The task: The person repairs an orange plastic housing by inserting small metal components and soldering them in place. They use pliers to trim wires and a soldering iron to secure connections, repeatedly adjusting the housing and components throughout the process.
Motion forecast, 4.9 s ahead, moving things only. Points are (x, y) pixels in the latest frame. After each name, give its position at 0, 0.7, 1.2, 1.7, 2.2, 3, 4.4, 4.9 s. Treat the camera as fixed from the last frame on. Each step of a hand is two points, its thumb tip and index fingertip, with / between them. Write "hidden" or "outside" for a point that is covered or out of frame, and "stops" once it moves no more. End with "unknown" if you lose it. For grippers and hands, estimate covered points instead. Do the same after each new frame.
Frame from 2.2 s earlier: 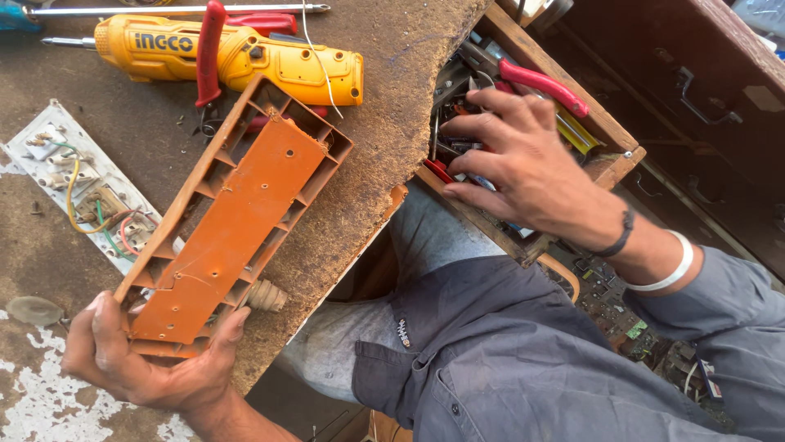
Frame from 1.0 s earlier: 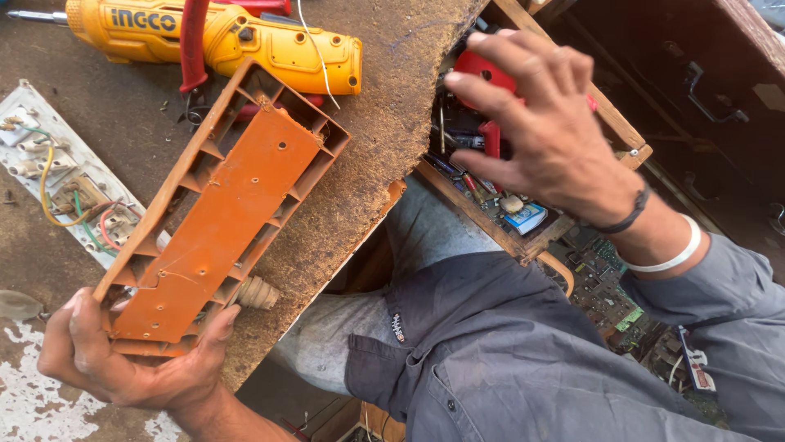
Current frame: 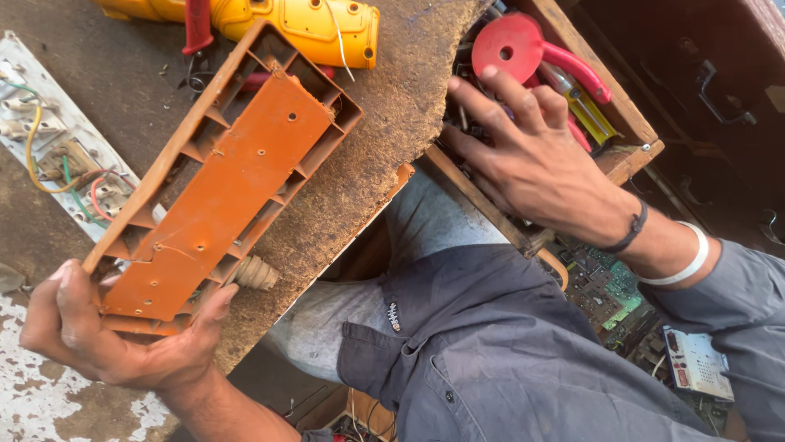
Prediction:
orange plastic housing: (224, 188) (223, 189) (222, 190) (224, 185) (223, 183) (208, 205) stops
small metal terminal component: hidden hidden hidden hidden hidden (513, 284) (451, 247) (426, 291)
red round spool: (507, 52) (498, 38) (492, 20) (495, 23) (489, 43) stops
left hand: (234, 289)/(86, 270) (232, 291)/(87, 275) (233, 297)/(85, 279) (236, 294)/(86, 277) (231, 294)/(85, 277) (532, 308)/(515, 253) (448, 261)/(455, 259) (412, 310)/(419, 298)
right hand: (474, 165)/(449, 137) (458, 152)/(443, 111) (453, 122)/(446, 100) (453, 122)/(445, 93) (478, 131)/(479, 124) (521, 271)/(552, 291) (477, 250)/(476, 223) (432, 311)/(412, 271)

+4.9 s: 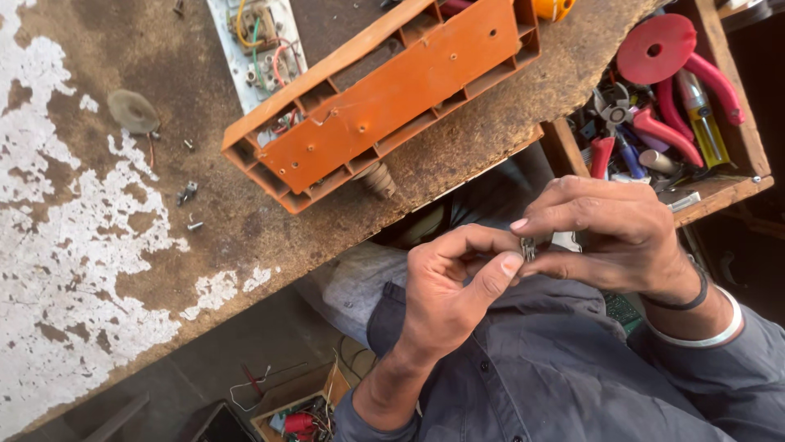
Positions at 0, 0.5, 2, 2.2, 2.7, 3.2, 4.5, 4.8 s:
small metal terminal component: (529, 248) (513, 267) (442, 237) (433, 230) (434, 235) (440, 237) (462, 228) (465, 232)
left hand: (510, 261)/(515, 255) (506, 272)/(499, 263) (438, 243)/(434, 242) (436, 245)/(432, 238) (434, 249)/(422, 238) (437, 248)/(427, 240) (458, 234)/(448, 223) (455, 237)/(447, 232)
right hand: (526, 269)/(525, 223) (513, 282)/(507, 245) (447, 238)/(434, 222) (444, 235)/(432, 218) (448, 229)/(433, 219) (446, 231)/(447, 222) (471, 236)/(472, 221) (472, 235)/(475, 223)

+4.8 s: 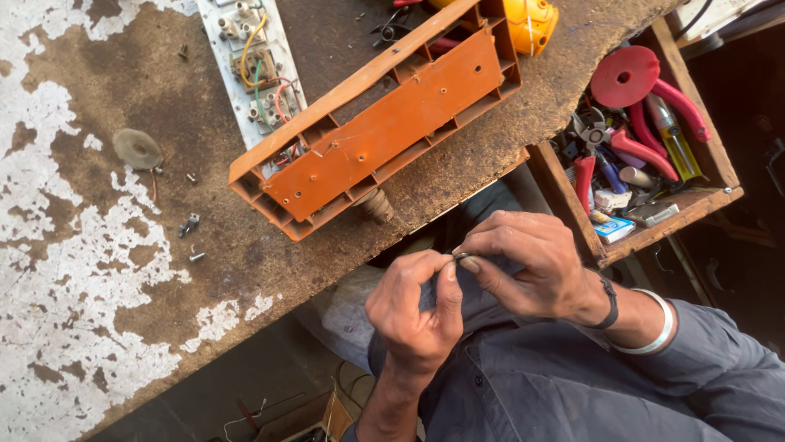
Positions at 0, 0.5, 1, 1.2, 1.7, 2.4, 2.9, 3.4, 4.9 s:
small metal terminal component: (459, 257) (449, 246) (459, 237) (460, 237) (450, 202) (442, 235) (437, 253) (443, 269) (467, 145)
left hand: (450, 261)/(442, 257) (425, 260)/(422, 257) (433, 262)/(419, 261) (433, 264)/(420, 262) (385, 243)/(375, 238) (411, 266)/(393, 261) (412, 270)/(394, 268) (420, 280)/(407, 279) (430, 277)/(423, 274)
right hand: (466, 259)/(468, 247) (449, 246)/(450, 248) (446, 243)/(454, 240) (448, 241)/(455, 236) (437, 205)/(440, 213) (440, 233)/(442, 240) (427, 254)/(428, 243) (430, 266)/(426, 259) (443, 278)/(445, 271)

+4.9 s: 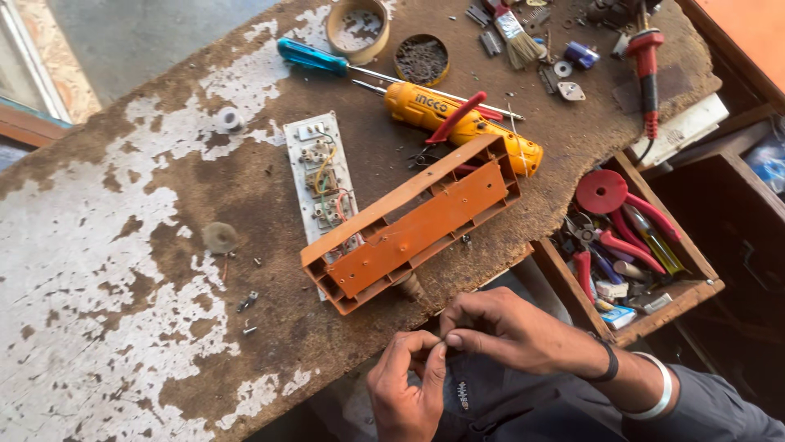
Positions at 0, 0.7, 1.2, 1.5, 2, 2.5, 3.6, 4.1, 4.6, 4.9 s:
orange plastic housing: (413, 223) (413, 223) (413, 223) (413, 223) (413, 223) (380, 234) (355, 233) (359, 236) (361, 235) (349, 240)
thin short wire piece: (443, 340) (441, 341) (444, 352) (445, 351) (440, 295) hidden hidden hidden hidden hidden
left hand: (440, 345)/(434, 343) (435, 349)/(424, 344) (442, 357)/(430, 352) (443, 356)/(429, 353) (330, 301)/(305, 278) (328, 275)/(306, 236) (349, 252)/(335, 215) (346, 251)/(342, 230) (343, 248)/(340, 233) (339, 255)/(335, 232)
right hand: (452, 343)/(452, 338) (457, 340)/(452, 331) (450, 346)/(451, 337) (454, 343)/(453, 336) (445, 292)/(454, 291) (435, 224)/(449, 218) (387, 273)/(382, 261) (371, 276)/(363, 267) (380, 270)/(370, 258) (363, 267)/(356, 244)

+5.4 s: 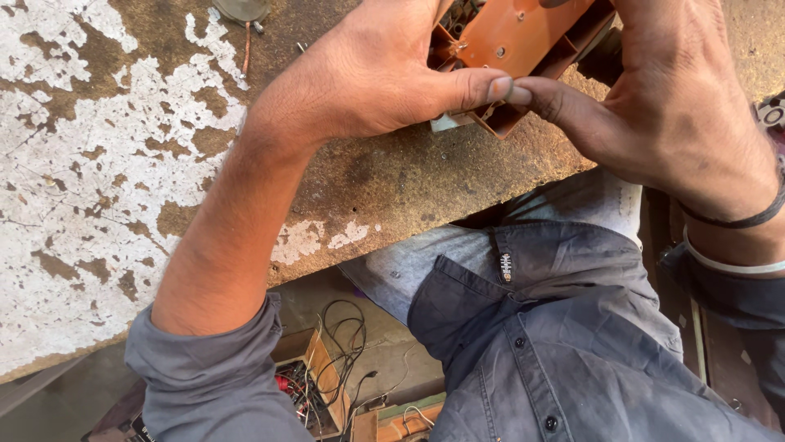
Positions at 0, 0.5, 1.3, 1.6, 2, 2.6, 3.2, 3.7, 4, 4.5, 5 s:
orange plastic housing: (521, 34) (525, 34) outside outside outside outside outside outside outside outside outside
left hand: (493, 95)/(485, 1) (491, 100)/outside (507, 81)/outside (511, 91)/outside (524, 77)/outside (515, 79)/outside (509, 88)/outside (508, 93)/outside (512, 84)/outside (509, 81)/outside (503, 73)/outside
right hand: (532, 105)/outside (527, 107)/outside (523, 104)/(588, 12) (536, 108)/(604, 11) (528, 107)/outside (536, 100)/outside (538, 96)/outside (744, 82)/outside outside unknown

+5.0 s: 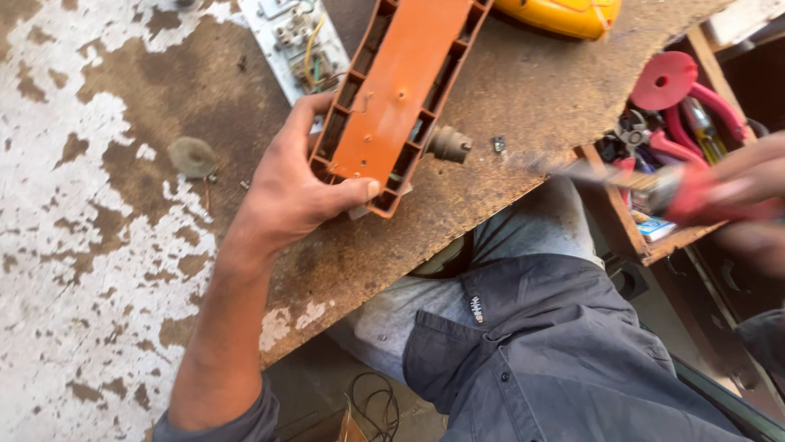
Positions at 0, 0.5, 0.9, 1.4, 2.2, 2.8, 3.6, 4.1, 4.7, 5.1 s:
orange plastic housing: (402, 83) (400, 93) (393, 103) (398, 104) (408, 84) (396, 105) (390, 122) (386, 125) (382, 126) (381, 128)
red and black soldering iron: (687, 194) (566, 242) (543, 205) (537, 204) (539, 189) (537, 176) (543, 182) (539, 185) (541, 175) (542, 172)
right hand: (714, 223)/(704, 182) (589, 279)/(549, 260) (564, 247)/(528, 221) (547, 242)/(512, 214) (549, 208)/(522, 186) (564, 205)/(524, 177) (562, 223)/(527, 199) (561, 227)/(526, 203) (564, 212)/(530, 190) (565, 210)/(531, 186)

